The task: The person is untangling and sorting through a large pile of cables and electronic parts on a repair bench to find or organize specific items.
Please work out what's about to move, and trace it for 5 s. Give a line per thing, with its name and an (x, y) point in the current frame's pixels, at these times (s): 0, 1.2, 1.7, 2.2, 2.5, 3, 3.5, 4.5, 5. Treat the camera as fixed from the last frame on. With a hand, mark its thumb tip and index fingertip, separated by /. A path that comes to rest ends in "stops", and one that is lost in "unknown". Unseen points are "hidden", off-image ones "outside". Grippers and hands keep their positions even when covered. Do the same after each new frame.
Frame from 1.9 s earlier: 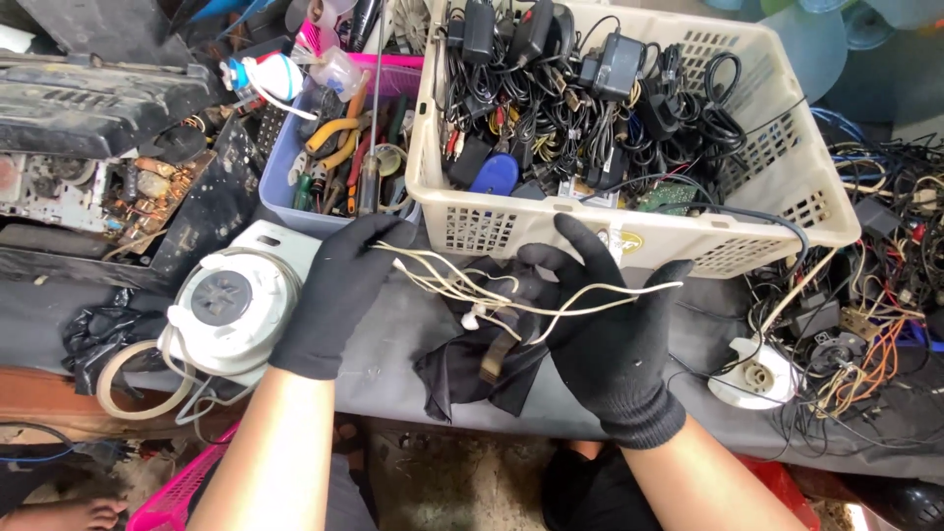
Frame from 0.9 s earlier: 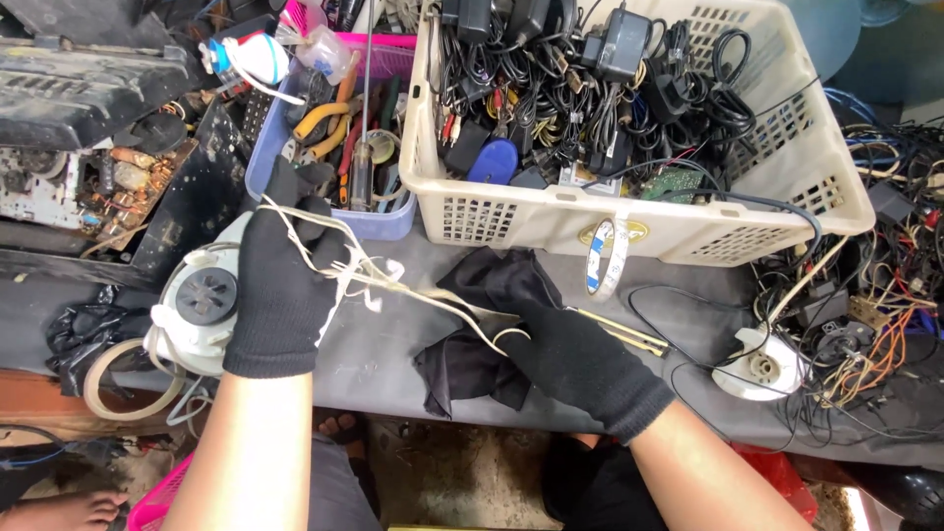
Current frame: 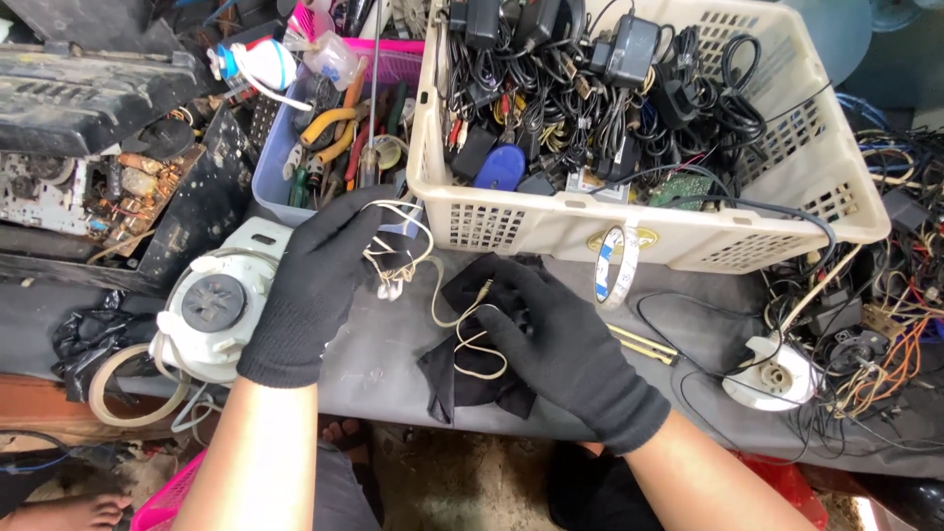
white wired earphones: (432, 268) (484, 282) (476, 300) (503, 267) (507, 295) (517, 300) (488, 283) (417, 279) (412, 294)
left hand: (374, 207)/(387, 186) (356, 211)/(359, 189) (354, 196)/(346, 209) (398, 230)/(399, 214) (442, 254)/(454, 259) (510, 307)/(512, 294) (410, 221)/(412, 235) (232, 231)/(248, 221) (235, 228)/(264, 210)
right hand: (476, 309)/(478, 256) (628, 252)/(572, 233) (634, 261)/(640, 197) (658, 300)/(668, 215) (628, 305)/(621, 221) (629, 275)/(609, 199) (586, 259)/(546, 215) (478, 339)/(462, 310) (493, 335)/(491, 296)

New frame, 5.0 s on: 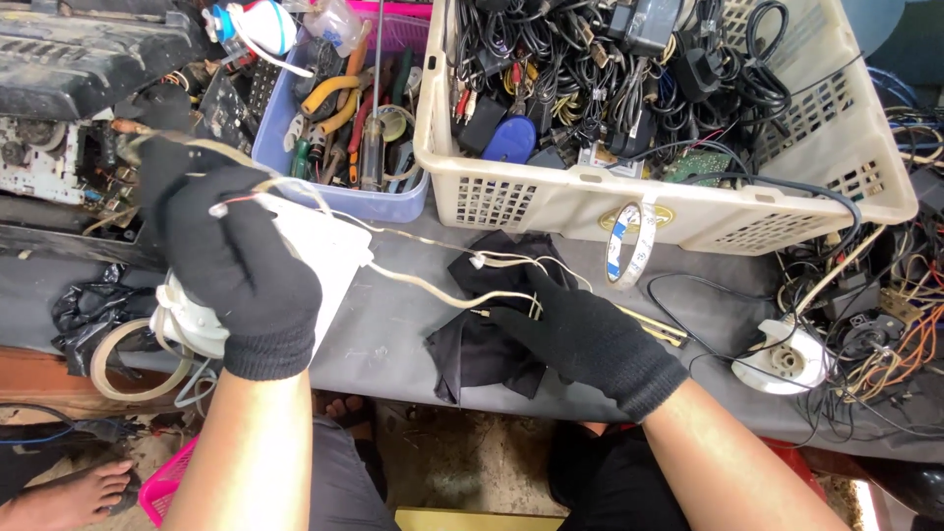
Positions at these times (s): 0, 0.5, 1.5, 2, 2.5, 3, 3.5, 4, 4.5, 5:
white wired earphones: (420, 273) (474, 292) (478, 292) (477, 278) (496, 288) (476, 277) (435, 234) (473, 273) (469, 254) (454, 263)
left hand: (237, 198)/(267, 181) (438, 252)/(411, 236) (470, 246)/(470, 256) (443, 220)/(414, 198) (506, 349)/(480, 329) (458, 245)/(456, 273) (331, 175)/(327, 135) (433, 284)/(464, 274) (521, 323)/(481, 337) (458, 333)/(441, 357)
right hand: (502, 316)/(501, 277) (503, 287)/(525, 320) (508, 286)/(529, 320) (500, 274)/(501, 271) (520, 280)/(505, 212) (486, 293)/(483, 232) (486, 272)/(483, 274) (514, 259)/(517, 295) (519, 245)/(501, 291) (558, 223)/(525, 222)

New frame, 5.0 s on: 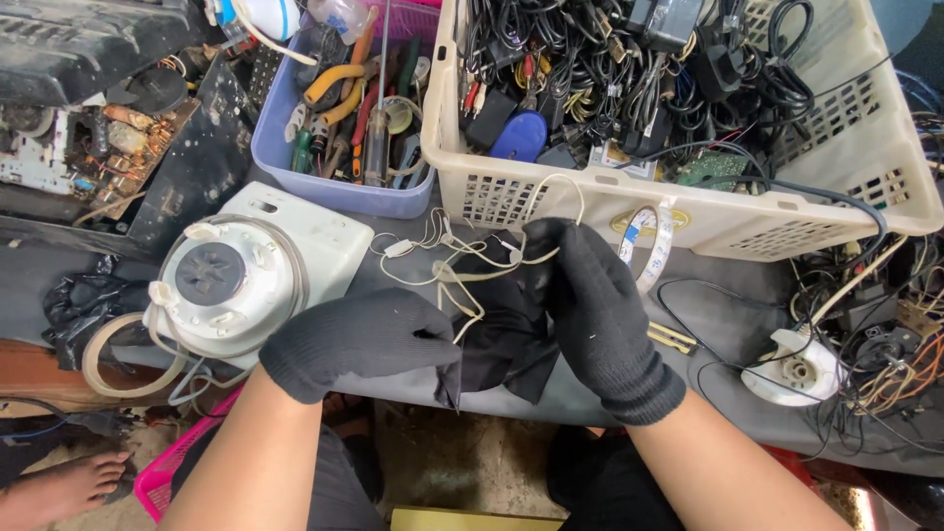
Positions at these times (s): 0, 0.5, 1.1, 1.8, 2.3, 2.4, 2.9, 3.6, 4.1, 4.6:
white wired earphones: (457, 270) (473, 278) (464, 269) (442, 267) (455, 252) (455, 249) (448, 248) (449, 252) (450, 252) (442, 260)
black cloth: (501, 327) (501, 327) (501, 327) (506, 338) (510, 347) (515, 341) stops
left hand: (460, 343)/(442, 367) (442, 285)/(463, 292) (434, 222)/(457, 238) (495, 370)/(475, 345) (482, 318)/(474, 304) (482, 303)/(481, 279) (506, 269)/(506, 261) (512, 267)/(512, 257) (496, 262)/(498, 262) (520, 261)/(519, 261)
right hand: (569, 232)/(533, 229) (492, 267)/(514, 217) (467, 283)/(473, 312) (500, 268)/(482, 286) (497, 298)/(489, 309) (502, 284)/(492, 296) (513, 274)/(513, 266) (504, 295)/(505, 283) (501, 289)/(489, 285) (496, 296)/(487, 297)

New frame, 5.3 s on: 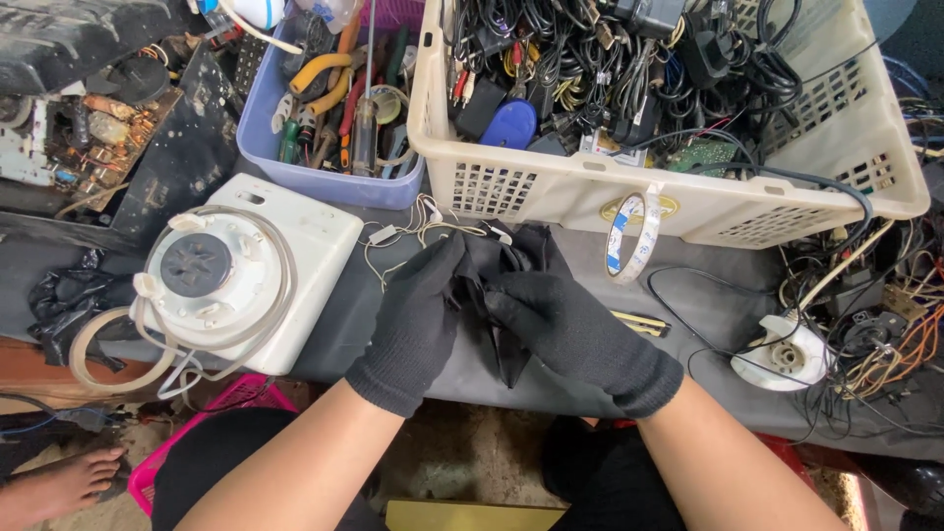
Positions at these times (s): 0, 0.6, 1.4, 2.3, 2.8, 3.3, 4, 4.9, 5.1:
white wired earphones: (428, 232) (429, 246) (434, 252) (436, 245) (439, 246) (424, 230) (406, 237) (416, 240) (435, 251)
black cloth: (494, 295) (507, 279) (494, 280) (493, 288) (488, 271) (492, 280) (477, 269) stops
left hand: (482, 248)/(483, 232) (501, 241)/(499, 246) (434, 228)/(464, 214) (495, 226)/(492, 250) (476, 275)/(462, 236) (458, 236)/(460, 232) (456, 239)/(454, 221) (457, 243)/(451, 233) (423, 239)/(427, 224)
right hand: (493, 290)/(488, 299) (477, 297)/(495, 336) (472, 343)/(496, 372) (483, 274)/(475, 293) (468, 319)/(459, 334) (495, 260)/(491, 304) (459, 282)/(471, 320) (474, 278)/(495, 309) (471, 299)/(496, 327)

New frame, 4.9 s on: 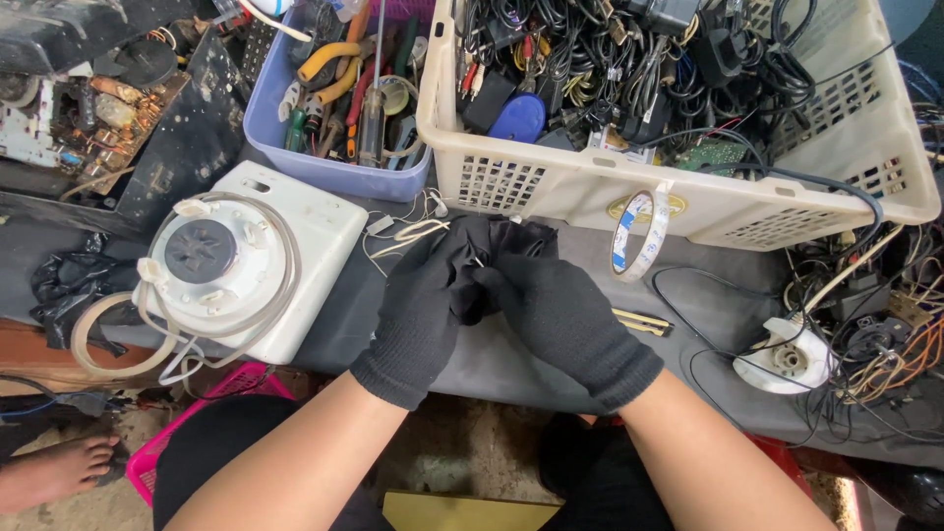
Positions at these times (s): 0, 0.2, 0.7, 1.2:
white wired earphones: (423, 232) (442, 243) (443, 244) (448, 249)
black cloth: (487, 257) (479, 257) (469, 247) (458, 244)
left hand: (465, 236)/(458, 226) (430, 231)/(434, 216) (387, 220)/(385, 186) (379, 209)/(383, 182)
right hand: (480, 271)/(501, 303) (478, 293)/(501, 321) (468, 301)/(480, 303) (491, 281)/(506, 310)

